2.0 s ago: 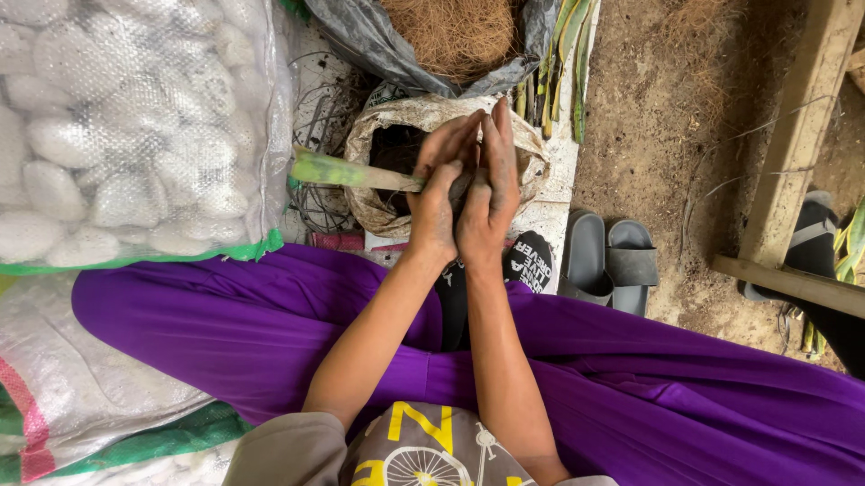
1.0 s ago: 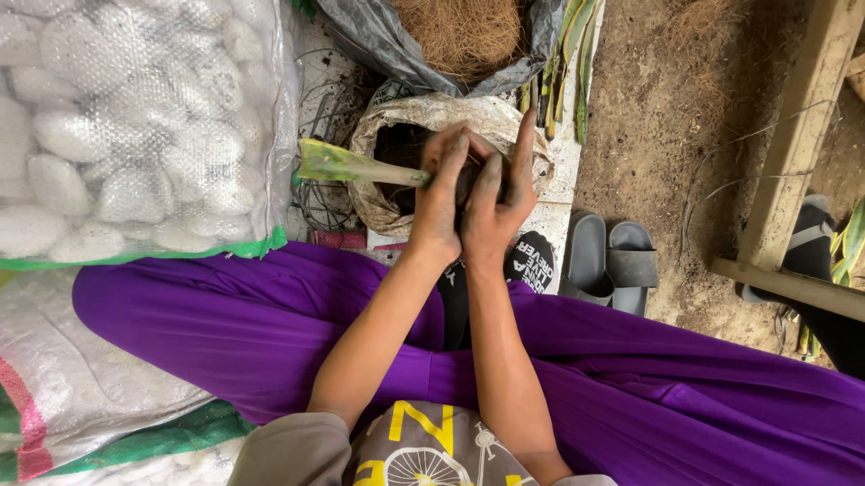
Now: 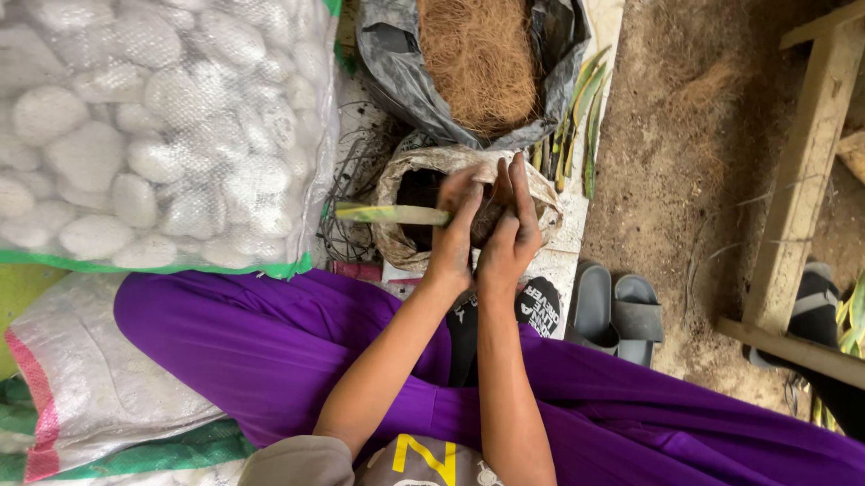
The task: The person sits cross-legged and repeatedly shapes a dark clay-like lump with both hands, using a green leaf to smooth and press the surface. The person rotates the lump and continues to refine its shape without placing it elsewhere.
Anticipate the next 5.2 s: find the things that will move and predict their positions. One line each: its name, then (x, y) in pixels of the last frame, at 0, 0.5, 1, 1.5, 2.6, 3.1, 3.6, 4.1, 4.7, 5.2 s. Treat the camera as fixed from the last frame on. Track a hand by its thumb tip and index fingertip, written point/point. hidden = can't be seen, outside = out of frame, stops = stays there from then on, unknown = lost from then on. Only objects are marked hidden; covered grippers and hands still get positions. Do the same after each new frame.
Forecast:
dark soil ball with green leaf cutting: (478, 221) (488, 233) (470, 224) (475, 233) (476, 224) (472, 224) (456, 220) (426, 215) (414, 208) (421, 211)
handful of dark soil: hidden hidden hidden hidden hidden hidden hidden hidden (509, 208) (559, 205)
left hand: (473, 192)/(474, 166) (492, 212)/(507, 171) (471, 191)/(479, 170) (473, 212)/(481, 170) (480, 193)/(486, 176) (477, 202)/(472, 167) (439, 186)/(460, 176) (425, 185)/(434, 176) (423, 179)/(430, 180) (422, 170)/(427, 170)
right hand: (508, 207)/(514, 162) (521, 197)/(515, 155) (494, 214)/(493, 169) (497, 208)/(495, 163) (500, 214)/(505, 163) (495, 213)/(518, 160) (546, 217)/(525, 156) (428, 248)/(455, 197) (487, 202)/(500, 184) (539, 189)/(547, 178)

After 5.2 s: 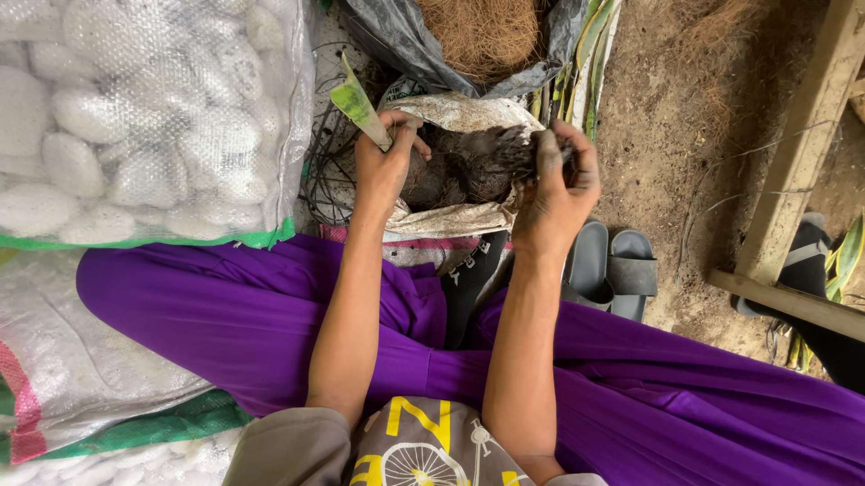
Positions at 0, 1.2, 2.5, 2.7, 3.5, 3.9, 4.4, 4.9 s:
dark soil ball with green leaf cutting: (414, 169) (457, 168) (473, 181) (473, 176) (465, 176) stops
handful of dark soil: (564, 161) (501, 165) hidden hidden hidden hidden hidden hidden
left hand: (414, 123)/(419, 123) (471, 161)/(477, 97) (478, 163)/(477, 157) (481, 158)/(472, 135) (477, 151)/(480, 130) (461, 147)/(468, 138) (464, 153)/(462, 126) (453, 133)/(463, 118)
right hand: (543, 144)/(551, 130) (494, 142)/(486, 129) (545, 161)/(511, 104) (530, 151)/(478, 133) (498, 160)/(512, 114) (505, 151)/(508, 112) (496, 156)/(461, 147) (513, 158)/(485, 136)

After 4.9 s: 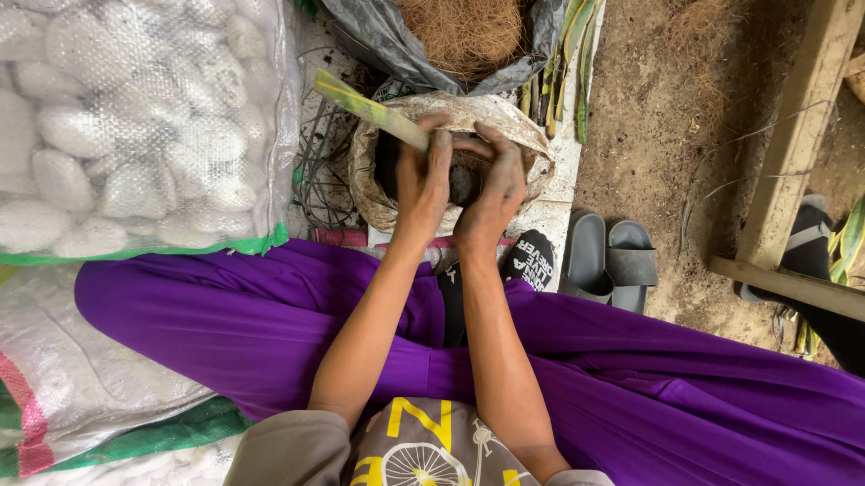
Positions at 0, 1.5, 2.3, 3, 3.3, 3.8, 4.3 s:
left hand: (441, 132)/(451, 116) (459, 151)/(469, 146) (458, 157)/(468, 115) (453, 150)/(461, 157) (444, 150)/(472, 155) (429, 124)/(451, 117) (456, 146)/(469, 141)
right hand: (502, 153)/(473, 133) (489, 156)/(500, 112) (485, 146)/(459, 157) (482, 149)/(485, 108) (514, 147)/(462, 129) (515, 153)/(459, 145) (493, 132)/(480, 112)

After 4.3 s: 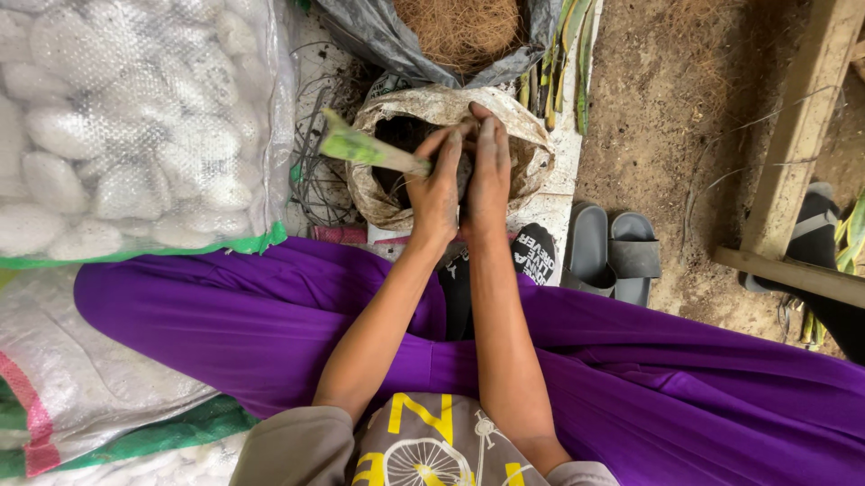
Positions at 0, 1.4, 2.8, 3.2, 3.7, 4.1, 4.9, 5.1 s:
left hand: (456, 140)/(469, 134) (438, 143)/(445, 116) (437, 133)/(436, 99) (448, 144)/(455, 106) (448, 166)/(442, 125) (439, 146)/(430, 108) (449, 149)/(448, 107) (441, 150)/(438, 109)
right hand: (492, 125)/(478, 104) (474, 143)/(454, 145) (481, 136)/(454, 141) (489, 153)/(469, 115) (510, 137)/(462, 115) (479, 142)/(451, 155) (499, 136)/(460, 124) (481, 143)/(452, 158)

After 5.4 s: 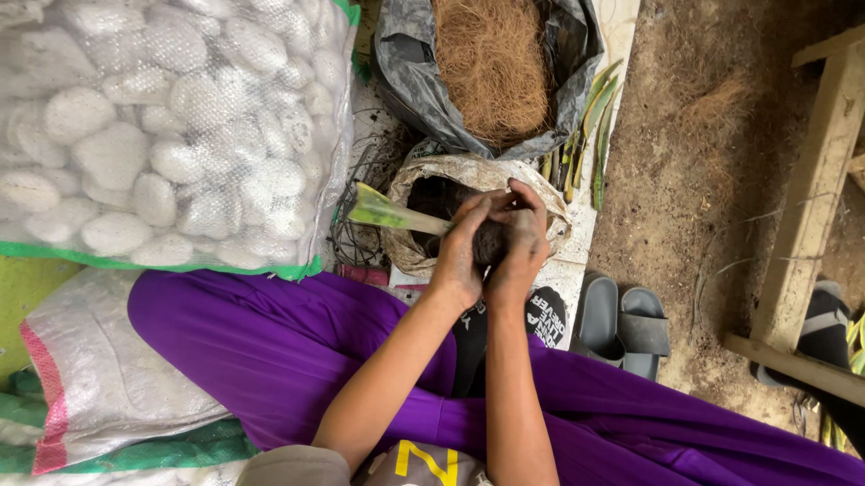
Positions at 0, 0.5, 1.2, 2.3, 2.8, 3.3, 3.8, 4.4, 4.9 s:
dark soil ball with green leaf cutting: (487, 242) (482, 236) (474, 228) (477, 231) (479, 230) (484, 234) stops
left hand: (485, 207)/(497, 197) (475, 217)/(489, 195) (470, 200)/(479, 181) (472, 208)/(488, 179) (479, 208)/(484, 171) (484, 203)/(496, 176) (477, 214)/(495, 190) (460, 190)/(473, 170) (468, 209)/(484, 176)
right hand: (522, 214)/(497, 210) (532, 205)/(501, 180) (493, 220)/(508, 173) (504, 212)/(519, 169) (503, 213)/(506, 178) (518, 217)/(533, 181) (541, 211)/(535, 178) (515, 220)/(518, 180) (556, 223)/(535, 171)

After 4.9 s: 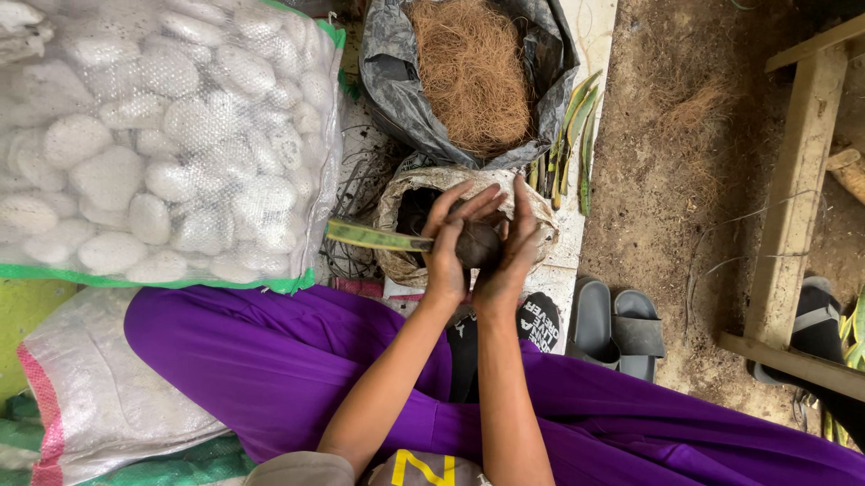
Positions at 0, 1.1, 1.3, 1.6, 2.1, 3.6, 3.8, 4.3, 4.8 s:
left hand: (458, 220)/(472, 187) (451, 204)/(478, 183) (456, 217)/(475, 189) (469, 226)/(485, 206) (468, 226)/(465, 188) (462, 214)/(460, 188) (461, 207)/(474, 187) (467, 228)/(482, 207) (463, 231)/(471, 195)
right hand: (542, 230)/(521, 181) (475, 232)/(490, 179) (475, 225)/(487, 182) (515, 219)/(524, 182) (492, 221)/(476, 192) (492, 228)/(493, 190) (489, 238)/(495, 188) (520, 220)/(530, 181) (481, 225)/(479, 181)

